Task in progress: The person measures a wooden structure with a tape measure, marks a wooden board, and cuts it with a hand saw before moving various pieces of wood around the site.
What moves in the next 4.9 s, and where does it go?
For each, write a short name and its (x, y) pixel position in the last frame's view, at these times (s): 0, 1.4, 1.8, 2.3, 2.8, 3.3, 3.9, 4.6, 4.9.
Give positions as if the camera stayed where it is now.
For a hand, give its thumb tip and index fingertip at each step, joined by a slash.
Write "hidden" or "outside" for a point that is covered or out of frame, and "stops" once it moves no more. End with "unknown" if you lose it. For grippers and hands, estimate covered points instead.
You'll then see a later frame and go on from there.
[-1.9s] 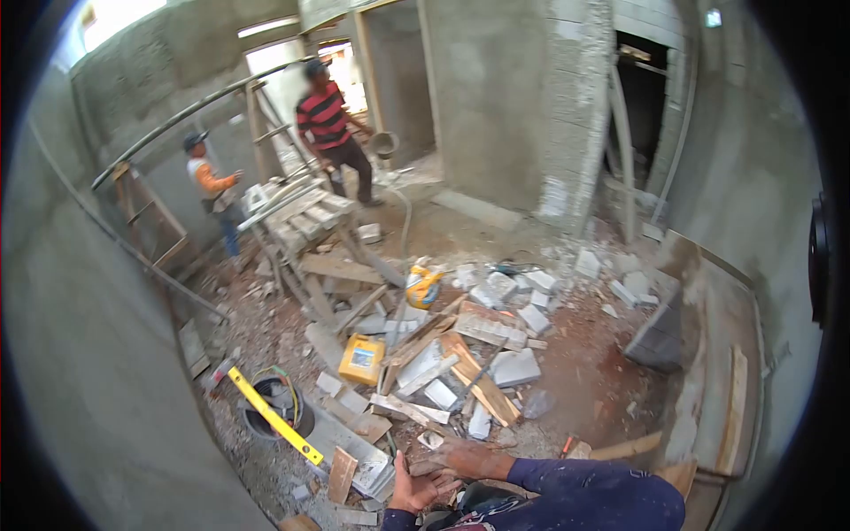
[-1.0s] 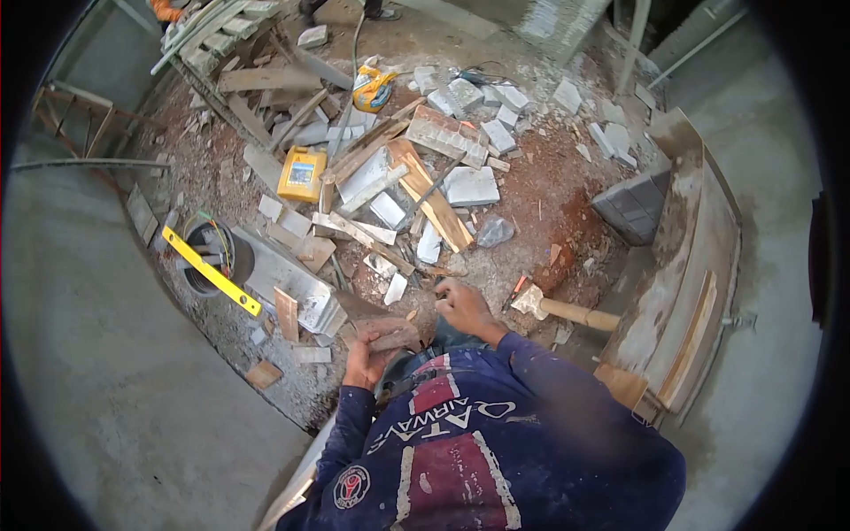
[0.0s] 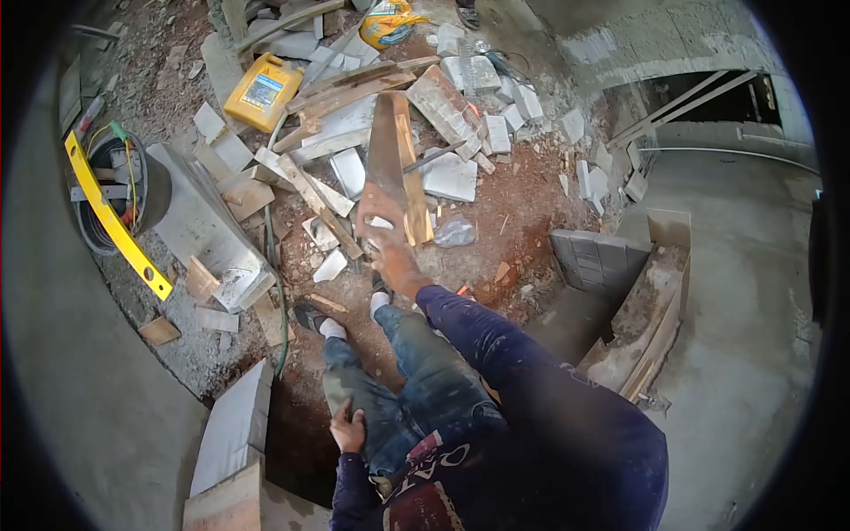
hand saw with wooden handle: (384, 170) (350, 164) stops
wide cement-stained wooden board: (201, 280) (201, 280) (196, 278) (215, 286) (210, 291) (204, 291) (192, 325) (134, 307) (176, 273)
narrow wooden batten: (320, 206) (320, 206) (320, 206) (320, 206) (298, 199) (298, 225) (287, 274) (284, 430) (343, 505)
left hand: (357, 411)/(345, 402) (265, 341)/(248, 336) (224, 270)/(187, 253) (265, 271)/(227, 246) (289, 273)/(257, 249) (250, 274)/(235, 298) (260, 363)/(244, 361) (304, 485)/(289, 503) (275, 493)/(271, 502)
right hand: (374, 262)/(374, 241) (379, 327)/(384, 326) (392, 272)/(395, 269) (347, 258)/(353, 244) (341, 240)/(347, 229) (363, 257)/(367, 249) (369, 295)/(374, 287) (334, 417)/(332, 387) (322, 516)/(296, 478)

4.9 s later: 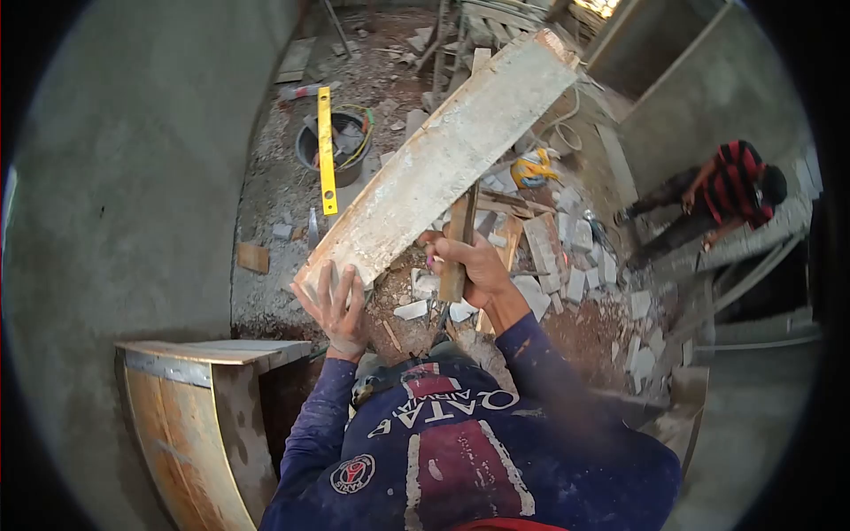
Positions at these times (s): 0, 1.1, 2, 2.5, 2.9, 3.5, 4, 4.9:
wide cement-stained wooden board: (441, 162) (483, 198) (421, 186) (419, 186) (413, 193) (411, 186) (397, 173) (333, 310)
narrow wooden batten: (460, 236) (501, 269) (537, 189) (458, 175) (449, 181) (449, 173) (432, 168) (333, 238)
left hand: (355, 292)/(363, 278) (399, 273)/(407, 253) (401, 207)/(412, 196) (408, 208)/(415, 197) (430, 225)/(414, 198) (427, 220)/(410, 197) (418, 222)/(401, 207) (453, 354)/(398, 351)
right hand: (439, 243)/(435, 233) (487, 253)/(486, 213) (481, 285)/(505, 266) (427, 289)/(460, 264) (422, 289)/(450, 262) (420, 285)/(451, 258) (416, 281)/(445, 253) (450, 311)/(417, 287)

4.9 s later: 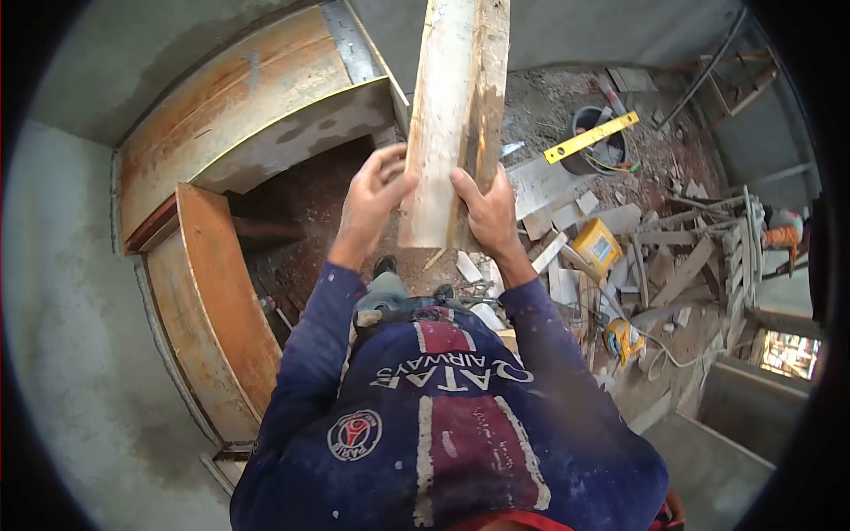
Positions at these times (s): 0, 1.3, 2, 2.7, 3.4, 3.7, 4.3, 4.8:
wide cement-stained wooden board: (438, 113) (551, 68) (554, 263) (526, 196) (528, 204) (522, 204) (523, 197) (524, 191)
narrow wooden batten: (490, 86) (557, 128) (555, 267) (522, 193) (525, 200) (519, 200) (515, 188) (517, 191)
left hand: (436, 196)/(424, 164) (546, 138)/(539, 96) (546, 254)/(560, 226) (518, 194)/(534, 193) stops
right hand: (472, 189)/(482, 171) (451, 200)/(492, 198) (579, 283)/(581, 284) (534, 205)/(527, 214) (531, 204)/(518, 219) stops

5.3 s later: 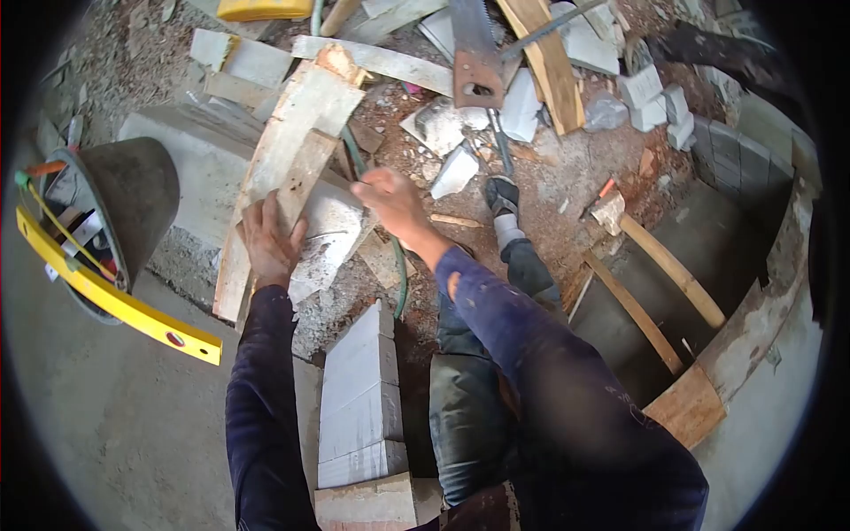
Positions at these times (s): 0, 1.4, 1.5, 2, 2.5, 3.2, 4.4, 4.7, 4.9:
hand saw with wooden handle: (474, 50) (548, 81) (567, 118) (379, 145) (354, 154) (486, 227) (574, 213) (518, 200) (443, 202)
wide cement-stained wooden board: (276, 166) (276, 166) (276, 166) (276, 166) (276, 166) (276, 166) (278, 186) (277, 207) (285, 210)
narrow wooden batten: (284, 212) (281, 225) (280, 225) (280, 224) (280, 216) (280, 223) (467, 209) stops
left hand: (301, 220)/(274, 189) (301, 222)/(271, 200) (301, 222)/(271, 201) (300, 218)/(270, 200) (300, 219)/(270, 199) (301, 220)/(270, 200) (321, 185)/(263, 143) (320, 201)/(271, 165) (323, 202)/(280, 170)
right hand: (349, 188)/(364, 177) (584, 122)/(578, 81) (620, 189)/(615, 134) (524, 231)/(498, 205) (471, 217)/(456, 216) (592, 301)/(567, 288) (638, 288)/(616, 274) (630, 291)/(598, 260) (591, 284)/(557, 243)

